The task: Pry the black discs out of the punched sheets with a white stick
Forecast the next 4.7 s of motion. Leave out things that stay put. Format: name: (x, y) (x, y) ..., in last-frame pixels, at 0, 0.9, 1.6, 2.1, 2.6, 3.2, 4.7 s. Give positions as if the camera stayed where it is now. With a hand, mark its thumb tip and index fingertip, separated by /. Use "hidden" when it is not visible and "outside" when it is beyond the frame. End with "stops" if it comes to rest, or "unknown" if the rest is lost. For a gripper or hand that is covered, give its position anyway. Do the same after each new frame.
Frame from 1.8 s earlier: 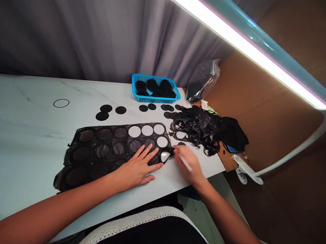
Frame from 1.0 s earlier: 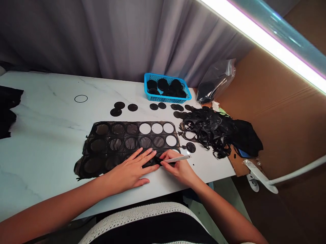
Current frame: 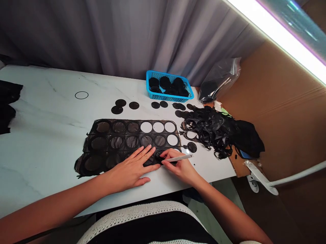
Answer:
white stick: (178, 159) (195, 134) (172, 138) (186, 123) (160, 140) (163, 133) (158, 186)
small stack of black discs: (159, 157) (176, 131) (157, 142) (173, 120) (143, 144) (156, 128) (145, 161)
left hand: (149, 178)/(162, 166) (150, 178)/(161, 162) (151, 171)/(157, 154) (147, 172)/(154, 152) (140, 171)/(146, 151) (140, 170)/(145, 152) (137, 186)/(147, 170)
right hand: (163, 161)/(168, 166) (179, 131)/(179, 136) (160, 143)/(165, 147) (173, 123)/(172, 125) (147, 146)/(152, 150) (159, 132)/(157, 134) (149, 168)/(147, 171)

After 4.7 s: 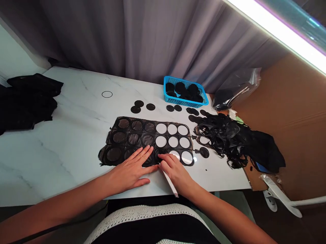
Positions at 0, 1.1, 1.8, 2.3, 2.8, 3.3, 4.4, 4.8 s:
white stick: (170, 183) (160, 157) (160, 158) (161, 158) (160, 166) (174, 134) (174, 122) (159, 123)
small stack of black discs: (159, 158) (144, 159) (143, 159) (143, 159) (143, 160) (157, 133) (162, 120) (145, 125)
left hand: (150, 180)/(161, 166) (135, 186)/(145, 168) (134, 185)/(145, 168) unknown
right hand: (162, 164)/(161, 167) (146, 164)/(151, 168) (146, 164)/(150, 167) (146, 164)/(151, 167) (145, 167)/(147, 171) (162, 132)/(160, 134) (163, 122)/(161, 124) (148, 129)/(149, 132)

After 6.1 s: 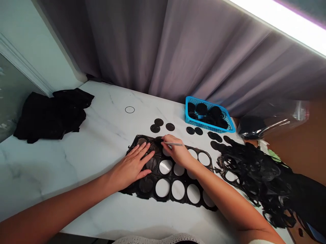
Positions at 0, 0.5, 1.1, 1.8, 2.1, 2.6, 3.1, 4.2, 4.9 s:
white stick: (173, 144) (169, 145) (189, 128) (153, 140) (153, 140) (177, 123) (150, 159) (170, 164) (165, 164)
small stack of black discs: (159, 141) (154, 144) (178, 124) (138, 142) (138, 143) (166, 122) (132, 161) (150, 158) (148, 166)
right hand: (164, 142)/(165, 146) (156, 151)/(159, 154) (176, 127)/(177, 132) (141, 147)/(145, 150) (142, 149)/(144, 151) (165, 124)/(168, 129) (137, 165)/(141, 169) (157, 157)/(156, 160) (152, 170)/(155, 174)

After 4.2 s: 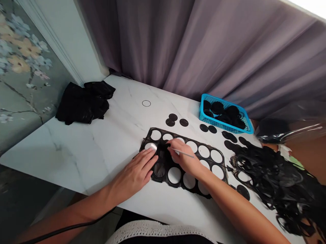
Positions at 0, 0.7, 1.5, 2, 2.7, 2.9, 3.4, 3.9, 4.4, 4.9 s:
white stick: (183, 153) (179, 153) (178, 176) (179, 174) (195, 148) (162, 169) (162, 166) (160, 169) (154, 183) (160, 166)
small stack of black discs: (165, 146) (162, 153) (161, 171) (159, 173) (179, 139) (145, 164) (142, 168) stops
left hand: (150, 168)/(158, 158) (154, 174)/(163, 163) (151, 191)/(160, 180) (150, 192)/(160, 182) (148, 194)/(159, 182) (141, 191)/(147, 177) (137, 190)/(143, 178) (136, 188)/(143, 179) stops
right hand: (171, 146)/(170, 149) (166, 157)/(169, 161) (167, 168)/(167, 174) (162, 178)/(166, 183) (180, 144)/(178, 149) (154, 162)/(154, 167) (147, 172)/(151, 177) (145, 173)/(149, 178) (145, 175)/(143, 178) (145, 173)/(149, 178)

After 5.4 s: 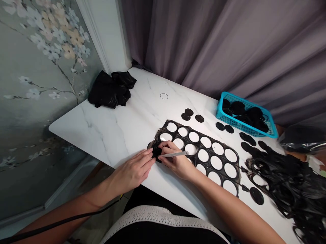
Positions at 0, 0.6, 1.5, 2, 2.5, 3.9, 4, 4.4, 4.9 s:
white stick: (173, 155) (287, 162) (262, 206) (240, 210) (262, 178) (283, 157) (278, 154) (250, 161) (239, 171)
black punched sheet: (193, 153) (196, 151) (190, 145) stops
small stack of black discs: (157, 150) (238, 147) hidden hidden hidden hidden hidden hidden hidden
thin black ring scraps: hidden hidden hidden hidden (235, 162) (255, 148) (252, 143) (224, 153) (221, 155)
left hand: (148, 166)/(157, 161) (149, 162)/(156, 159) (210, 186)/(227, 185) (208, 185)/(225, 185) (217, 182)/(226, 173) (213, 172)/(227, 163) (210, 168)/(223, 160) (203, 167)/(213, 160) (200, 169)/(213, 162)
right hand: (160, 157)/(163, 162) (248, 147)/(253, 157) (239, 189)/(240, 196) (244, 188)/(236, 185) (241, 169)/(241, 175) (253, 147)/(258, 156) (250, 144)/(255, 152) (229, 155)/(232, 161) (221, 162)/(226, 168)

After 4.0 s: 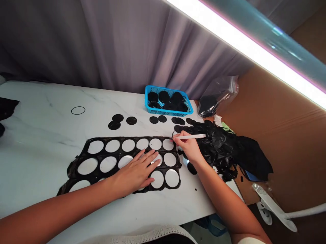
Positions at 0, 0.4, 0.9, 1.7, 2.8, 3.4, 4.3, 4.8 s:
white stick: (191, 137) (175, 155) (172, 168) (194, 155) (182, 190) (229, 164) (163, 193) (157, 215)
thin black ring scraps: (174, 136) (156, 158) (156, 160) (169, 150) (167, 165) (198, 157) hidden hidden
left hand: (153, 177)/(161, 162) (144, 183)/(152, 168) (144, 185)/(153, 170) (142, 194)/(153, 180) (141, 205)/(154, 192) (125, 218)/(143, 205) (129, 210)/(142, 194) (129, 211)/(141, 195)
right hand: (173, 137)/(179, 142) (158, 159)/(164, 162) (157, 168)/(162, 172) (176, 152)/(179, 157) (174, 176)/(170, 177) (205, 155)/(213, 160) (144, 195)/(152, 201) (153, 188)/(149, 193)

